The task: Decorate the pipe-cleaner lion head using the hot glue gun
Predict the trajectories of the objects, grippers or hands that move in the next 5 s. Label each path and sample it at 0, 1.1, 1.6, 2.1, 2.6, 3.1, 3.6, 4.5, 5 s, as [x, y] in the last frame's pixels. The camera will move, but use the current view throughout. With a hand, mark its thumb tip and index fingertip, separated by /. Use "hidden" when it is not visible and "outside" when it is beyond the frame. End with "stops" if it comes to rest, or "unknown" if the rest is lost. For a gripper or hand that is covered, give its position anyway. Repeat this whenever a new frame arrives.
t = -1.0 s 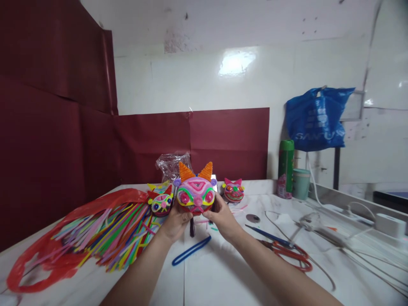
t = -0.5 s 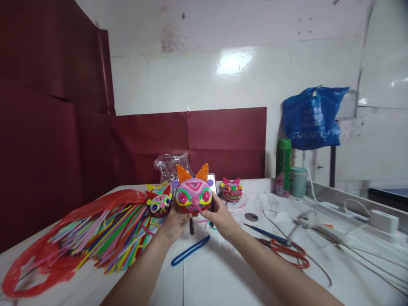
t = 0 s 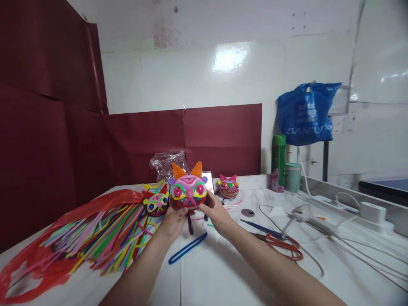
pink pipe-cleaner lion head with orange ears: [189, 190] [191, 193] [192, 192] [196, 184] [197, 183] [199, 193] [196, 197] [160, 206] [166, 197]
left hand: [187, 208]/[184, 190] [190, 209]/[186, 193] [193, 210]/[187, 191] [196, 215]/[192, 194] [178, 202]/[177, 201] [205, 211]/[188, 190] [202, 211]/[188, 195] [163, 212]/[154, 200] [162, 207]/[158, 198]
right hand: [198, 205]/[196, 188] [198, 205]/[197, 191] [199, 205]/[199, 187] [208, 194]/[202, 181] [210, 193]/[205, 177] [210, 205]/[204, 189] [206, 209]/[199, 193] [202, 208]/[202, 200] [200, 215]/[200, 206]

